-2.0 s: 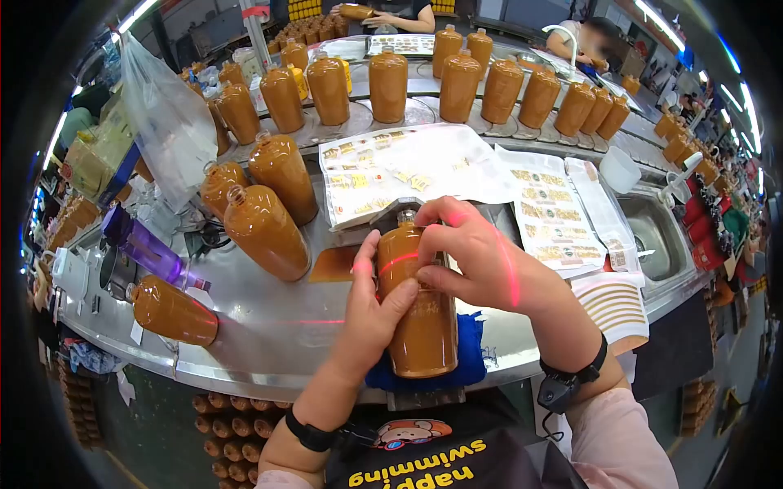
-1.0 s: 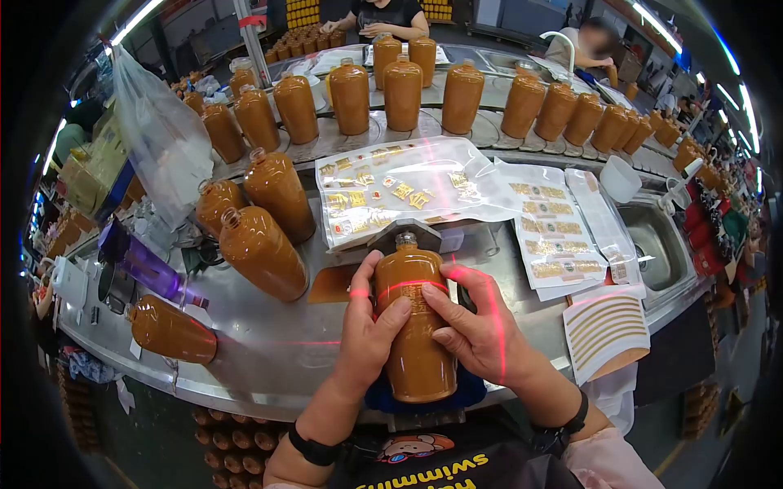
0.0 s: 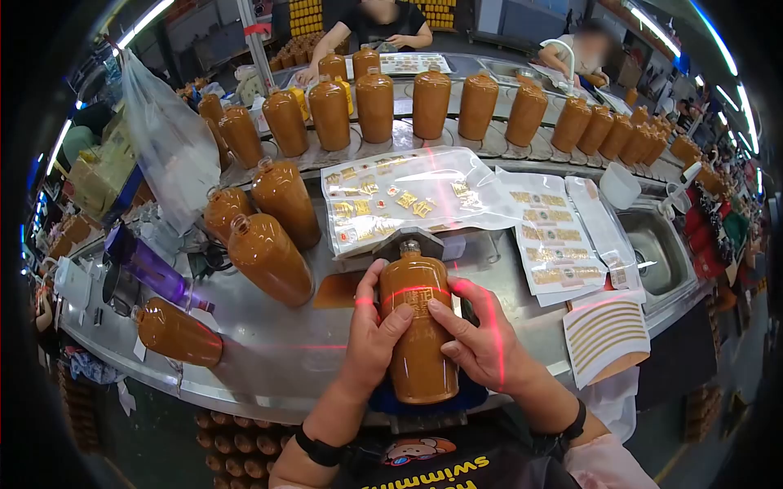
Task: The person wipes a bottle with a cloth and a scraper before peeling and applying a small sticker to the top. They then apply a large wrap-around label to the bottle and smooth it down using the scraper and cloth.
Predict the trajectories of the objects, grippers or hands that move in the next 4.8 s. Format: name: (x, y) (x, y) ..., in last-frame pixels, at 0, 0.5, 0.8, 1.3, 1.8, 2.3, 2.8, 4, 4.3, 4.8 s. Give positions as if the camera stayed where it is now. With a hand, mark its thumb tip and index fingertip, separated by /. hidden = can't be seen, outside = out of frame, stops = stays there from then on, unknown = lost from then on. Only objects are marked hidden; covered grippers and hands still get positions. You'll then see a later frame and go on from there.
brown ceramic bottle: (420, 326) (410, 320) (399, 315) (396, 313) (391, 311) (383, 305) (385, 306) (149, 400) (169, 382) hidden
green scraper: hidden hidden hidden hidden (396, 331) (430, 267) (368, 311) (189, 381) (198, 381) hidden
square gold text sticker: (417, 304) (409, 298) (399, 295) (396, 290) (393, 287) (382, 282) hidden hidden hidden hidden
left hand: (408, 307)/(382, 263) (377, 293)/(378, 262) (376, 288)/(371, 256) (379, 286)/(369, 253) (338, 285)/(352, 255) (395, 354)/(403, 307) (357, 224)/(384, 234) (132, 387)/(129, 387) (157, 373)/(154, 376) (186, 374)/(185, 375)
right hand: (438, 349)/(430, 305) (431, 343)/(424, 299) (418, 338)/(410, 294) (417, 334)/(409, 289) (396, 336)/(400, 324) (428, 270)/(432, 255) (368, 301)/(372, 291) (210, 408)/(183, 380) (214, 402)/(190, 381) (212, 400)/(199, 384)

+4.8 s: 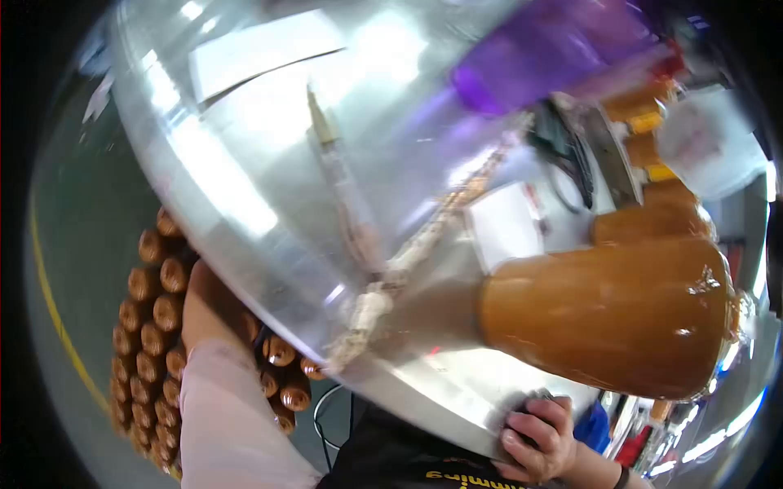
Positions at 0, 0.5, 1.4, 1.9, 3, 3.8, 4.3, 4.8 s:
brown ceramic bottle: (608, 315) (608, 315) (616, 439) (613, 420) (615, 419) (622, 421) stops
left hand: (227, 181)/(221, 178) (233, 407)/(165, 327) (664, 427)/(655, 424) (658, 411)/(651, 395) (659, 407)/(650, 387) (638, 444)/(662, 392) (643, 444)/(658, 392) (647, 444)/(659, 391)
right hand: (497, 460)/(499, 438) (504, 473)/(513, 451) (624, 458)/(644, 447) (659, 365)/(659, 351) (674, 321)/(673, 321) (658, 424)/(661, 418) stops

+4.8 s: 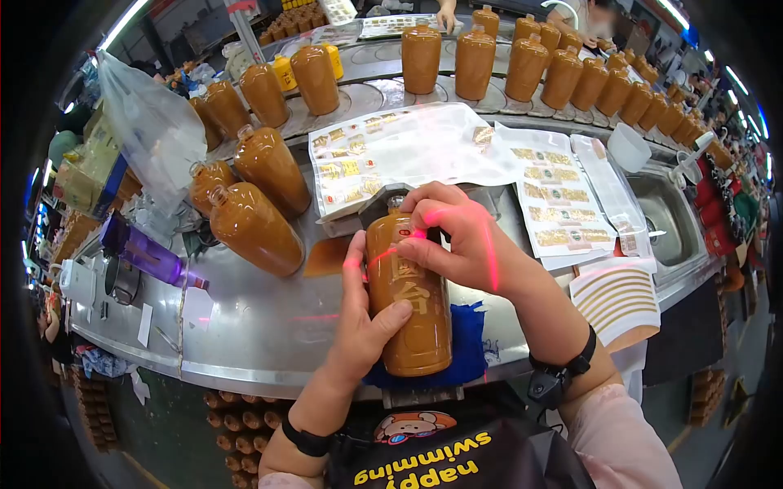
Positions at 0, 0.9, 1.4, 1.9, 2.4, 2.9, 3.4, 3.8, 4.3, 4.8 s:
small white cloth: hidden hidden hidden hidden hidden hidden hidden hidden (373, 224) (386, 205)
left hand: (410, 301)/(364, 233) (406, 300)/(366, 232) (397, 295)/(366, 235) (409, 297)/(367, 232) (388, 279)/(367, 234) (387, 246)/(380, 216) (387, 251)/(378, 216) (387, 247)/(375, 212) (399, 263)/(394, 223) (378, 218)/(385, 195)
right hand: (403, 250)/(421, 237) (403, 251)/(423, 237) (403, 251)/(423, 235) (405, 251)/(422, 236) (446, 237)/(444, 210) (425, 257)/(432, 211) (418, 261)/(433, 212) (415, 268)/(433, 213) (418, 268)/(432, 210) (435, 257)/(450, 199)

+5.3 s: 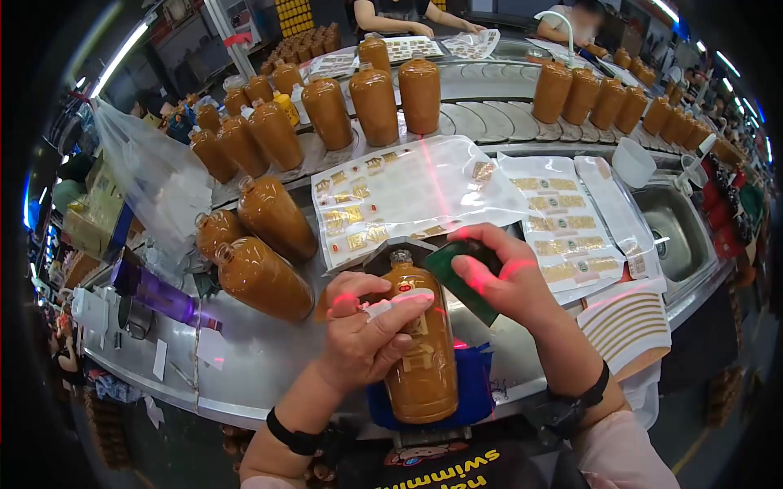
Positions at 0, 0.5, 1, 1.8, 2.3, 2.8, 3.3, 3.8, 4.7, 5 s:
green scraper: (462, 279) (436, 239) (441, 322) (486, 325) (465, 327) hidden hidden hidden (426, 393) (417, 353)
small white cloth: (394, 304) (373, 309) (363, 324) (395, 367) (377, 361) (377, 360) (390, 379) (423, 374) (366, 364) (364, 365)
gold character sticker with red emblem: (416, 335) (416, 335) (416, 335) (416, 335) (416, 332) (415, 328) (413, 326) (411, 322) (416, 308) (410, 306)
left hand: (414, 337)/(422, 300) (381, 341)/(371, 301) (373, 364)/(359, 318) (431, 423)/(427, 372) (426, 413)/(410, 350) (423, 412)/(409, 347) (429, 434)/(417, 384) (442, 428)/(445, 380) (432, 408)/(386, 353) (427, 406)/(378, 354)
right hand: (453, 266)/(449, 243) (432, 248)/(433, 228) (435, 311)/(442, 295) (483, 315)/(486, 304) (440, 348)/(453, 282) (436, 351)/(446, 277) (433, 365)/(448, 280) (449, 342)/(445, 283) (424, 404)/(421, 387) (417, 361)/(410, 340)

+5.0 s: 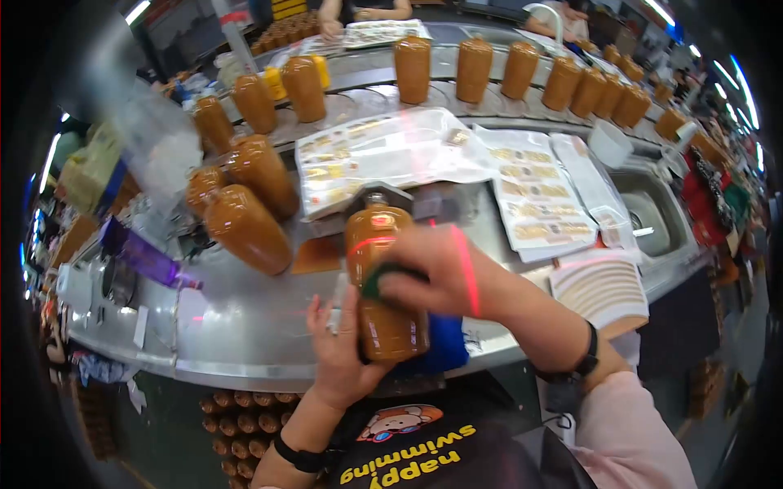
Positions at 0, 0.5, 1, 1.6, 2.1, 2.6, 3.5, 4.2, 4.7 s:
brown ceramic bottle: (387, 281) (398, 278) (397, 267) (385, 278) stops
green scraper: (388, 279) hidden hidden hidden hidden (535, 222) (493, 308) stops
small white cloth: (338, 302) (379, 231) (373, 236) (383, 315) (346, 285) (374, 268) hidden hidden hidden
gold character sticker with red emblem: (383, 241) (391, 264) (383, 250) (384, 256) stops
clear wrap-around label with green seal: (521, 155) (521, 155) (511, 150) (506, 144) (485, 250) (443, 293) (413, 350) (408, 320) (408, 317)
left hand: (400, 350)/(351, 288) (394, 282)/(399, 239) (381, 280)/(388, 252) (400, 368)/(406, 322) (369, 330)/(371, 280) (398, 341)/(400, 315) (380, 369)/(376, 363) (373, 318)/(361, 324) (373, 311)/(359, 321)
right hand: (388, 288)/(381, 265) (567, 200)/(549, 185) (539, 140)/(544, 136) (529, 134)/(536, 133) (538, 218)/(550, 221) (481, 292)/(506, 271) (468, 337)/(468, 329) (466, 308)/(471, 306) (464, 308)/(468, 306)

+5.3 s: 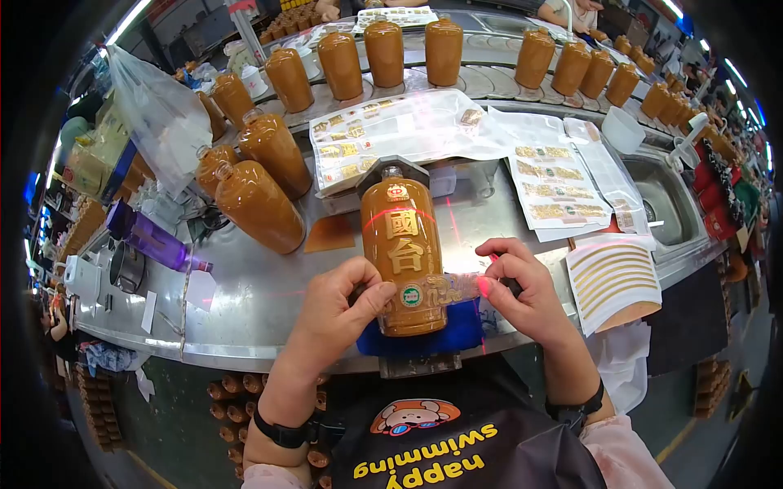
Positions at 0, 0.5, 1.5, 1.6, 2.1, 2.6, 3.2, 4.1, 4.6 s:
green scraper: (509, 285) (507, 284) (501, 284) (502, 285) (467, 285) stops
small white cloth: hidden hidden (338, 257) (339, 257) (349, 251) (347, 259) (345, 269) (345, 264) (348, 272)
clear wrap-around label with green seal: (427, 292) (427, 291) (420, 292) (420, 293) (411, 295) stops
left hand: (391, 287)/(373, 297) (390, 288)/(373, 296) (404, 299)/(364, 260) (406, 299)/(364, 258) (397, 296)/(365, 255) (400, 311)/(364, 251) (414, 316)/(364, 248) (398, 307)/(365, 249) (405, 326)/(366, 266)
right hand: (483, 285)/(487, 284) (484, 285)/(488, 285) (478, 284)/(483, 284) (480, 284)/(484, 284) (436, 299)/(454, 284) (433, 316)/(453, 282) (436, 310)/(453, 282) stops

